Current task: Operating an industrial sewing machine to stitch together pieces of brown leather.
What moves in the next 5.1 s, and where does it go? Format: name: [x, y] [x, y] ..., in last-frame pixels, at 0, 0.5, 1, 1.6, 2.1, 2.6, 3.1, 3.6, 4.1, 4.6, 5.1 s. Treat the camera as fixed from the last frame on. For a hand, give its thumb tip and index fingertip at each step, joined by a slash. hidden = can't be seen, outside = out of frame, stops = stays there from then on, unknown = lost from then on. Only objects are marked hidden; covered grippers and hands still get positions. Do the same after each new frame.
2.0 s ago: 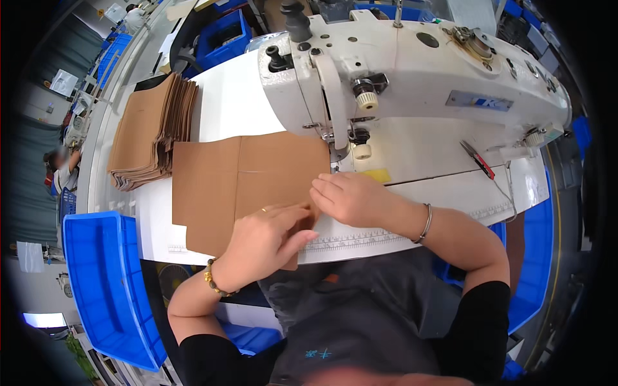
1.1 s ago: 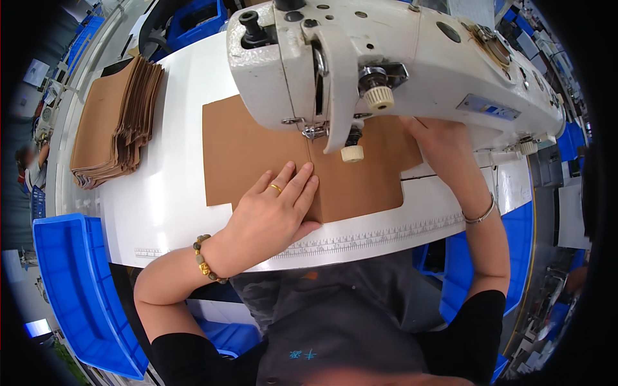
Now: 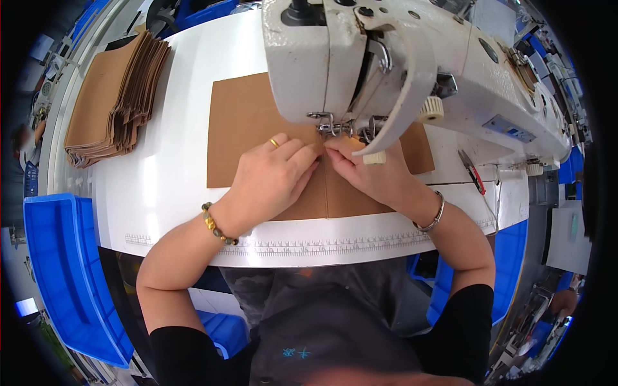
brown leather panel: [323, 154] [320, 146] [315, 139] [303, 141] [306, 135] [307, 134] [308, 135] [308, 133] [310, 135] [323, 140] [323, 145]
left hand: [311, 166]/[313, 153] [306, 154]/[313, 148] [288, 146]/[295, 132] [328, 198]/[321, 147] [332, 194]/[323, 144] [331, 194]/[323, 143] [333, 194]/[324, 142] [333, 194]/[325, 140] [328, 196]/[321, 140] [325, 197]/[314, 140] [319, 199]/[309, 140]
right hand: [332, 152]/[336, 146] [333, 176]/[334, 159] [338, 191]/[336, 138] [411, 189]/[417, 157] [576, 143]/[571, 141] [574, 150]/[569, 144] [572, 155]/[566, 144] [571, 156]/[566, 144] [568, 165]/[564, 157] [352, 138]/[356, 140] [351, 156]/[353, 158]

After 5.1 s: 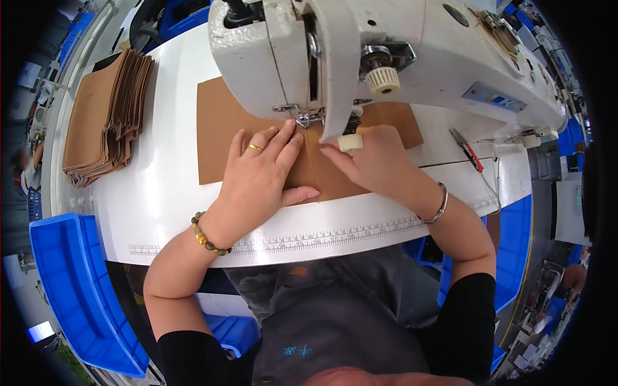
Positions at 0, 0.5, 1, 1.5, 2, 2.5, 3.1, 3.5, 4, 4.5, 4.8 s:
brown leather panel: [309, 138] [306, 138] [307, 134] [306, 133] [306, 135] [306, 135] [306, 133] [307, 132] [292, 172] [299, 217] [362, 231]
left hand: [312, 192]/[295, 135] [311, 192]/[294, 135] [310, 186]/[295, 130] [310, 185]/[293, 129] [310, 185]/[292, 129] [310, 185]/[293, 130] [311, 183]/[292, 128] [312, 182]/[292, 126] [298, 239]/[278, 180] [297, 294]/[291, 245] [295, 319]/[283, 259]
right hand: [339, 146]/[342, 148] [325, 160]/[313, 151] [323, 156]/[315, 148] [325, 154]/[315, 146] [323, 153]/[314, 146] [324, 155]/[315, 146] [324, 154]/[317, 145] [337, 142]/[336, 136] [352, 131]/[352, 135] [408, 252]/[407, 252] [450, 251]/[448, 256]

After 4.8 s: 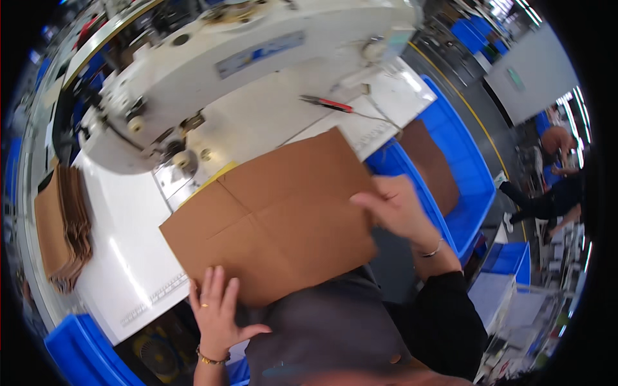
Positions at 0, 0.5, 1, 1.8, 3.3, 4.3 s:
brown leather panel: [273, 220] [499, 166] [443, 161] hidden hidden hidden
brown leather panel: [50, 230] [50, 230] [50, 230] [50, 230] [47, 218] [138, 231]
left hand: [270, 323]/[230, 275] [194, 267]/[169, 247] [193, 266]/[170, 247] [138, 251]/[129, 244] [52, 223]/[56, 223] [198, 249]/[191, 230]
right hand: [365, 195]/[371, 201] [528, 153]/[528, 154] [477, 179]/[474, 182] [256, 196]/[260, 187] [219, 220]/[235, 206] [217, 199]/[202, 195]

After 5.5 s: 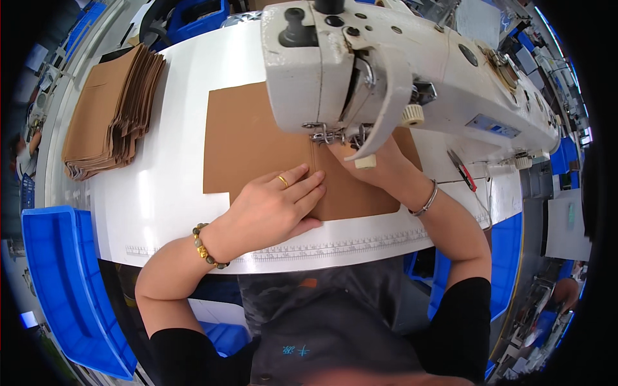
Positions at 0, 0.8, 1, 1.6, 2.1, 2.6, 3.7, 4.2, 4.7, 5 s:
brown leather panel: [311, 154] [306, 149] [303, 147] [289, 150] [275, 152] [274, 152] [282, 152] [320, 153] stops
left hand: [314, 223]/[319, 187] [297, 160]/[304, 153] [287, 159]/[295, 148] [318, 199]/[311, 152] [326, 201]/[316, 157] [327, 201]/[315, 157] [322, 202]/[313, 157] [317, 205]/[310, 152] [316, 205]/[306, 152] [316, 205]/[304, 152]
right hand: [329, 149]/[334, 147] [330, 183]/[327, 158] [331, 193]/[324, 152] [337, 187]/[328, 146] [576, 132]/[570, 124] [567, 137]/[561, 132] [561, 153]/[556, 143] [341, 159]/[329, 151] [330, 172]/[326, 166] [330, 172]/[326, 166]

